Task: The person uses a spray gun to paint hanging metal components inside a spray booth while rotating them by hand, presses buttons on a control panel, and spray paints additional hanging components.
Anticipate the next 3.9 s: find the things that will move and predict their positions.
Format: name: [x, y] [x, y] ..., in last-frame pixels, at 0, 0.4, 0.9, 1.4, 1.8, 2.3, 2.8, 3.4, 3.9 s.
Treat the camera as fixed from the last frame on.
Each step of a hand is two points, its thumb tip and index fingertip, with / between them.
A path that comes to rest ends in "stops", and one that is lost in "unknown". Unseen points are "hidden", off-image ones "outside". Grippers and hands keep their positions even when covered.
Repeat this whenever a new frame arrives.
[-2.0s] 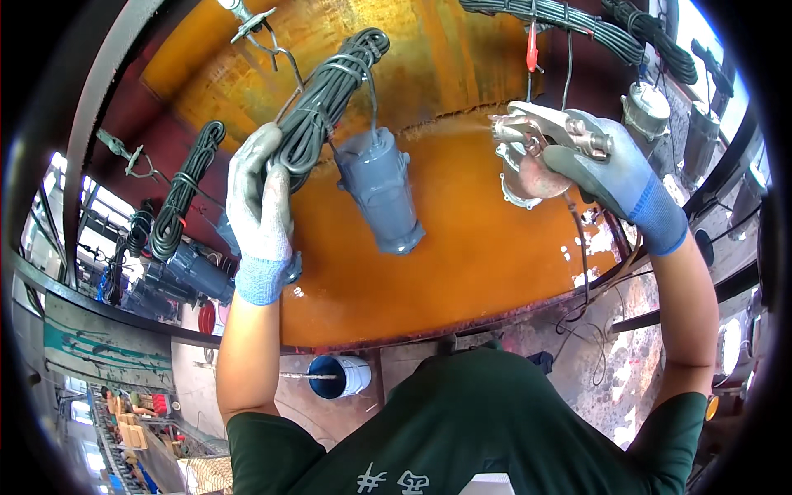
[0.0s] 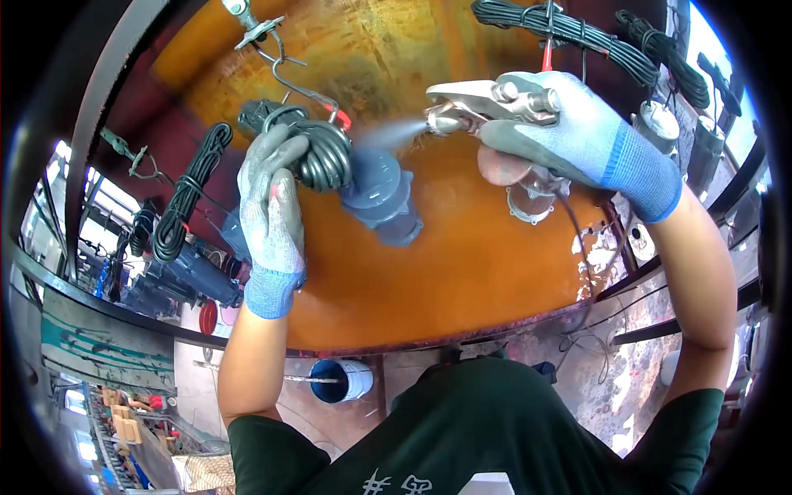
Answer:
metal spray gun: [489, 114] [517, 140] [459, 134] [526, 200] [527, 245] [540, 211] [537, 262] [527, 145] [512, 285]
blue-gray pump with coiled black cable: [377, 194] [379, 194] [393, 191] [390, 194] [394, 199] [391, 214] [413, 214] [411, 199] [424, 215]
left hand: [287, 172]/[300, 144] [257, 186]/[270, 164] [260, 184]/[260, 167] [254, 187]/[249, 173] [207, 166]/[213, 164] [232, 119]/[236, 121] [238, 128]/[225, 123] [358, 108]/[356, 73] [308, 120]/[311, 95]
right hand: [492, 136]/[492, 131] [518, 168]/[519, 159] [469, 168]/[473, 146] [528, 225]/[528, 202] [530, 268]/[527, 250] [542, 241]/[543, 216] [543, 284]/[542, 271] [519, 166]/[523, 174] [511, 301]/[512, 292]

